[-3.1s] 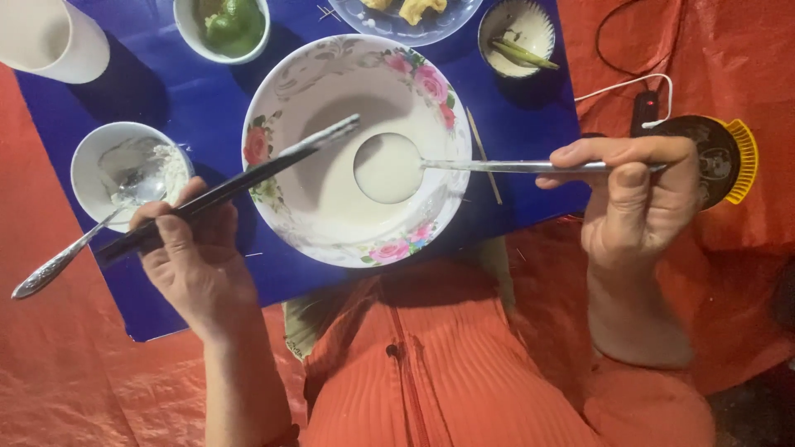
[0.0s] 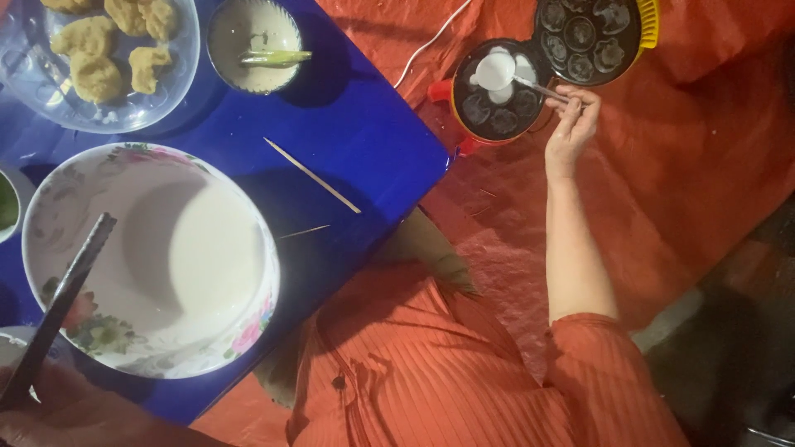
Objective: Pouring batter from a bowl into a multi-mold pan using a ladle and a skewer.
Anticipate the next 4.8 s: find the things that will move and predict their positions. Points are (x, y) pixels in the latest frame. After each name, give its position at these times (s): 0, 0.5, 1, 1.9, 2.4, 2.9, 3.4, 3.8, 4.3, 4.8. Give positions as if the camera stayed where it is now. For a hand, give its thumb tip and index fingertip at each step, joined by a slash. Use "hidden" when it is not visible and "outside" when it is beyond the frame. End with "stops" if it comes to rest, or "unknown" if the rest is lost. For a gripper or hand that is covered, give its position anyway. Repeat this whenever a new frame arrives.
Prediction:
metal ladle: (528, 83) (534, 77) (537, 75) (527, 107) (508, 113) (503, 116) (514, 117) (531, 126) (575, 35) (174, 214)
pair of black chopsticks: hidden (62, 307) (67, 306) (71, 302) (69, 305) (67, 306) (70, 304) (70, 313) (32, 374) (41, 413)
right hand: (578, 98)/(571, 97) (583, 94)/(574, 91) (592, 93)/(584, 90) (580, 128)/(573, 128) (521, 161)/(517, 155) (509, 166)/(503, 166) (551, 149)/(542, 139) (589, 148)/(584, 145) (709, 96)/(683, 58) (270, 257)/(265, 238)

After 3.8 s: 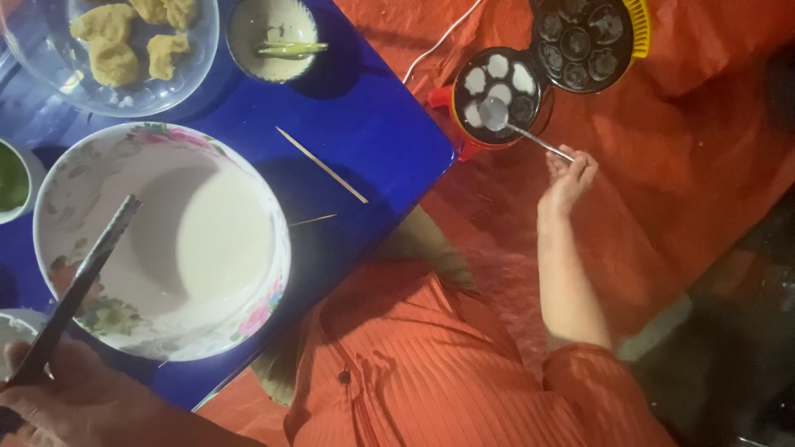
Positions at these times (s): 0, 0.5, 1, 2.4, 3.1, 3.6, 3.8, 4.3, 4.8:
metal ladle: (527, 134) (572, 45) (190, 196) (251, 201) (252, 206) (248, 214) (267, 215) (303, 210) (306, 200)
pair of black chopsticks: (70, 302) (29, 360) (38, 398) (62, 341) (86, 339) (104, 341) (82, 338) (96, 336) (116, 326)
left hand: (5, 398)/(7, 381) outside (6, 440)/(15, 435) (17, 395)/(20, 388) (46, 380)/(53, 374) (72, 373)/(77, 364) (46, 385)/(44, 381) (60, 379)/(60, 375) (85, 364)/(88, 358)
right hand: (582, 156)/(577, 153) (696, 102)/(672, 68) (283, 239)/(278, 222) (323, 148)/(330, 137) (342, 156)/(339, 153) (338, 173)/(341, 165) (347, 170)/(342, 161) (391, 171)/(382, 164) (394, 159)/(384, 153)

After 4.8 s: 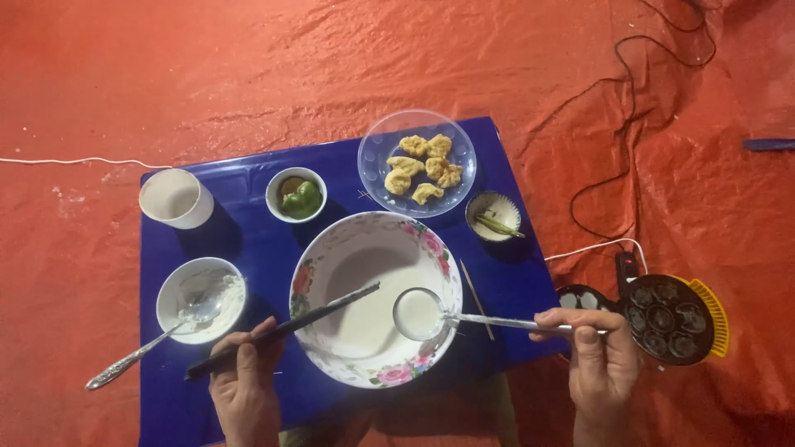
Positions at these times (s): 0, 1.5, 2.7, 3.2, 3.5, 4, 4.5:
metal ladle: (497, 322) (465, 306) (462, 319) (465, 321) (472, 325) (473, 330) (478, 332)
right hand: (588, 329)/(571, 322) (551, 325)/(539, 320) (547, 337)/(536, 332) (549, 340)/(538, 333) (561, 345)/(550, 339) (563, 351)/(553, 343) (573, 357)/(561, 345)

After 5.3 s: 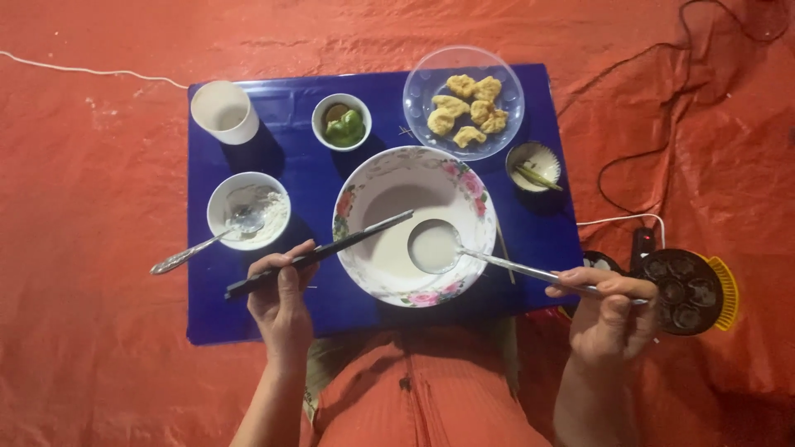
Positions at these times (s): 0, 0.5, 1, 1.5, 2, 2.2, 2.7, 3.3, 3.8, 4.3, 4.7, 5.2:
metal ladle: (519, 268) (521, 269) (522, 273) (523, 274) (526, 278) (523, 276) (516, 275) (513, 277) (547, 288) (687, 318) (633, 316) (617, 308)
pair of black chopsticks: (319, 252) (322, 253) (323, 253) (320, 256) (321, 259) (325, 262) (323, 261) (326, 262) (322, 258) (308, 243) stops
left hand: (286, 266)/(288, 263) (290, 267)/(292, 263) (291, 269)/(294, 265) (289, 271)/(293, 267) (290, 274)/(294, 268) (294, 273)/(296, 272) (288, 273)/(289, 271) (288, 274)/(288, 270) (286, 263)/(284, 264) (271, 251)/(274, 253) (264, 250)/(266, 249) (266, 252)/(268, 249)
right hand: (619, 300)/(606, 287) (616, 300)/(607, 289) (621, 306)/(609, 293) (619, 306)/(606, 294) (626, 311)/(612, 300) (621, 309)/(610, 299) (607, 303)/(597, 296) (600, 303)/(595, 298) (634, 319)/(623, 314) (791, 396)/(773, 389) (675, 357)/(668, 354) (638, 343)/(632, 335)

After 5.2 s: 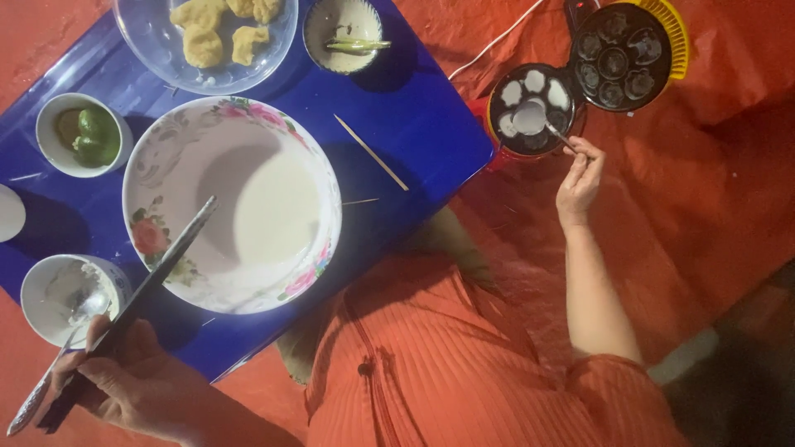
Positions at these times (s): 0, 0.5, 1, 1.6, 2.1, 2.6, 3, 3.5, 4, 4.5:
metal ladle: (551, 129) (546, 125) (563, 134) (567, 62) (230, 188) (319, 193) (310, 172) (315, 161) (314, 180) (320, 191)
pair of black chopsticks: (129, 313) (130, 315) (136, 313) (126, 332) (107, 355) (122, 333) (135, 324) (151, 318) (158, 304) (158, 305)
left hand: (81, 359)/(82, 353) (79, 360)/(83, 355) (92, 358)/(94, 354) (94, 373)/(93, 374) (90, 396)/(93, 394) (110, 365)/(108, 358) (129, 350)/(124, 343) (129, 349)/(132, 341) (134, 325)/(140, 317) (135, 324)/(141, 319)
right hand: (585, 155)/(577, 150) (571, 159)/(562, 152) (608, 153)/(601, 149) (712, 95)/(701, 77) (306, 210)/(294, 207) (380, 143)/(372, 148) (386, 138)/(380, 137) (407, 123)/(396, 116) (412, 150)/(403, 147) (422, 166)/(415, 158)

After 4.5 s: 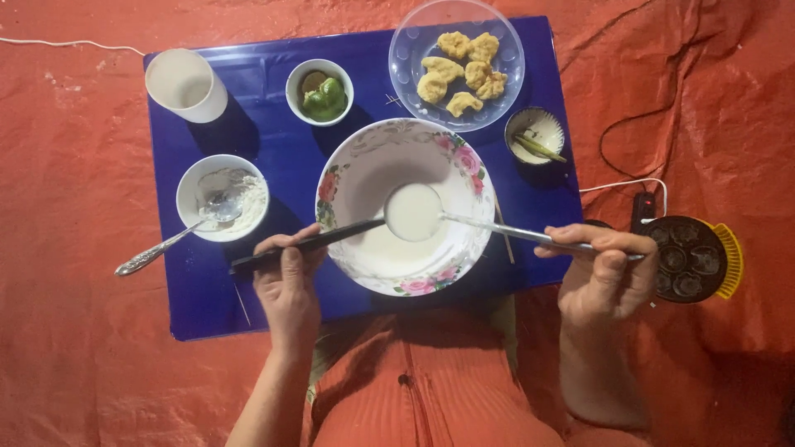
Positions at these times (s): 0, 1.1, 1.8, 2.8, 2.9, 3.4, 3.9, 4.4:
metal ladle: (507, 231) (507, 241) (502, 247) (689, 270) (677, 274) (625, 309) (625, 315) (635, 311)
pair of black chopsticks: (313, 242) (308, 229) (301, 226) (286, 215) stops
left hand: (291, 246)/(293, 245) (266, 245)/(266, 240) (259, 240)/(261, 238) (248, 228)/(248, 228) (246, 226)/(239, 225) (241, 226)/(236, 220) (238, 232)/(231, 225) (239, 235)/(232, 228)
right hand: (623, 257)/(600, 248) (607, 265)/(595, 255) (591, 266)/(577, 260) (793, 347)/(776, 338) (766, 352)/(755, 344) (665, 355)/(660, 350) (659, 354)/(653, 348) (666, 353)/(661, 345)

